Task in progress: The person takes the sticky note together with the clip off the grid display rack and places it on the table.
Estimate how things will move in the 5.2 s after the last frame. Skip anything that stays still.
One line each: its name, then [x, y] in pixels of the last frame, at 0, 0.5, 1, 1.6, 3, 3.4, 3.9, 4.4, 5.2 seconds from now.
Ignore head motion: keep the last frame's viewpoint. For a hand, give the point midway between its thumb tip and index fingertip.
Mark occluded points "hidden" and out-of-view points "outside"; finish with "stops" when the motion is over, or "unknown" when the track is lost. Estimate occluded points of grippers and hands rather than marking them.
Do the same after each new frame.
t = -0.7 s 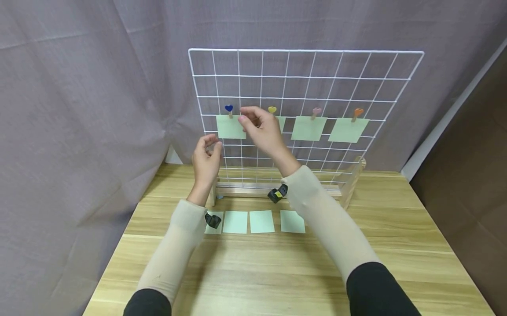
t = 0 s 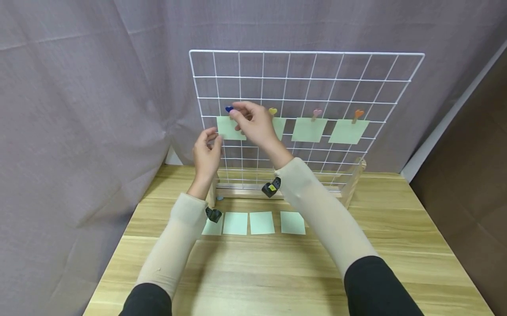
light green sticky note: [231, 128] [230, 129] [230, 128] [227, 132] [218, 146] [217, 154] [215, 162] [213, 171] [210, 183]
blue heart clip: [230, 111] [229, 110] [229, 111] [239, 101] [271, 127] [280, 135] [292, 146] [303, 157] [310, 176]
left hand: [229, 132] [229, 132] [227, 132] [223, 138] [216, 154] [215, 159] [213, 168] [211, 176] [208, 187]
right hand: [240, 109] [238, 108] [236, 110] [244, 101] [277, 126] [286, 136] [298, 145] [309, 156] [316, 175]

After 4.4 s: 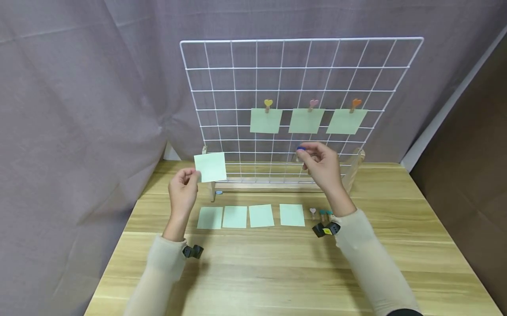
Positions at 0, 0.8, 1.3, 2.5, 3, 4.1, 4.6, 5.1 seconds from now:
light green sticky note: [210, 167] [207, 178] [204, 186] [199, 208] [200, 215] [206, 230] [206, 238] [205, 241]
blue heart clip: [300, 150] [308, 168] [312, 178] [318, 202] [316, 209] [313, 222] stops
left hand: [208, 172] [205, 183] [202, 190] [197, 211] [198, 219] [204, 232] [203, 239] [202, 242]
right hand: [307, 149] [314, 167] [318, 177] [324, 201] [323, 207] [319, 219] stops

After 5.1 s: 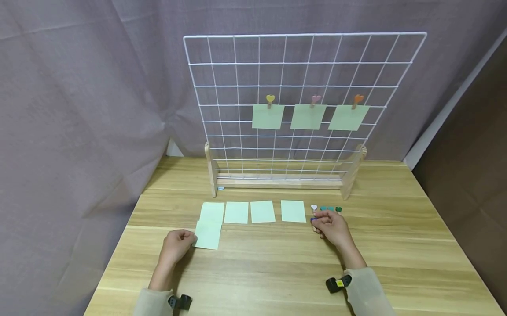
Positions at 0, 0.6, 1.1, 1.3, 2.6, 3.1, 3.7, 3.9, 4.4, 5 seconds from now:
left hand: [204, 237] [204, 236] [204, 235] [203, 235] [231, 204] [240, 185] [246, 168] [247, 162] [248, 152] [254, 146]
right hand: [322, 217] [322, 219] [322, 219] [322, 219] [309, 194] [304, 174] [296, 154] [294, 147] [293, 133] [290, 120]

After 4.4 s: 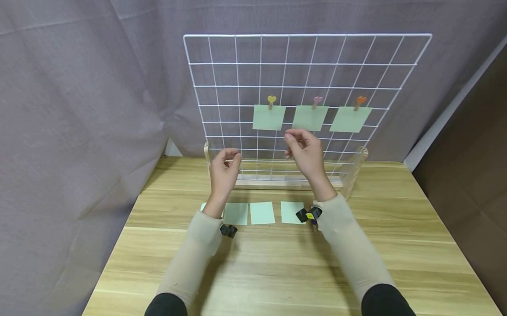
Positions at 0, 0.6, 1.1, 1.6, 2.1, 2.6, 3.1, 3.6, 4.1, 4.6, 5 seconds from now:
light green sticky note: [269, 118] [269, 118] [269, 118] [269, 118] [269, 118] [267, 119] [267, 119] [265, 122] [262, 127] [258, 134] [256, 138]
yellow heart clip: [272, 101] [272, 101] [272, 101] [272, 101] [270, 102] [271, 102] [270, 103] [274, 99] [281, 103] [286, 112] [290, 117]
left hand: [248, 153] [254, 147] [255, 138] [259, 129] [262, 122] [264, 122] [264, 123] [262, 127] [258, 132] [254, 139] [253, 144]
right hand: [294, 135] [291, 121] [288, 110] [284, 98] [280, 97] [278, 98] [278, 98] [282, 95] [290, 101] [294, 108] [298, 114]

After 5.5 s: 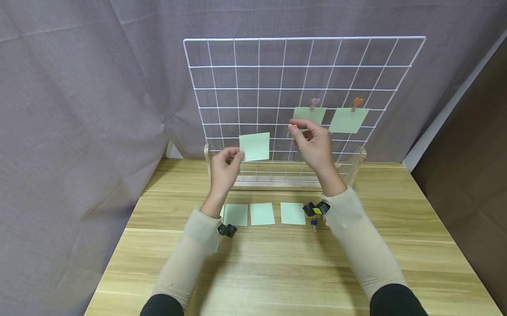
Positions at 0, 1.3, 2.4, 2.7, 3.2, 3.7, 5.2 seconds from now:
light green sticky note: [254, 147] [251, 162] [244, 175] [241, 180] [240, 188] [237, 195] [234, 213]
yellow heart clip: [292, 127] [298, 146] [313, 169] [315, 174] [317, 185] [320, 193] [322, 212]
left hand: [251, 152] [248, 166] [241, 180] [239, 184] [238, 192] [235, 200] [232, 217]
right hand: [297, 125] [304, 143] [321, 165] [324, 171] [325, 182] [328, 190] [331, 209]

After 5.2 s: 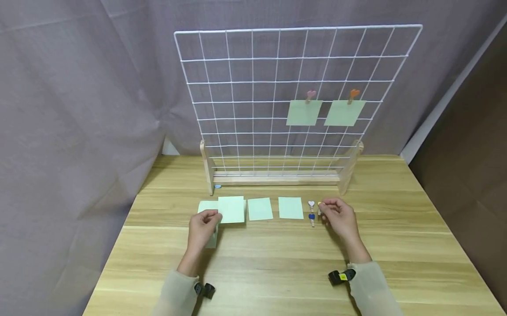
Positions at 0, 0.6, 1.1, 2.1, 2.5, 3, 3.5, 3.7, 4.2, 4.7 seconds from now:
light green sticky note: [231, 210] [231, 215] [232, 220] [234, 232] stops
yellow heart clip: [320, 206] [320, 213] [320, 217] stops
left hand: [230, 214] [230, 218] [231, 222] [233, 228] [234, 234] [235, 234] [235, 234] [235, 234] [237, 232] [245, 220]
right hand: [329, 203] [328, 210] [328, 213] [327, 215] [327, 216] [327, 215] [329, 213] [328, 213] [329, 211] [328, 207]

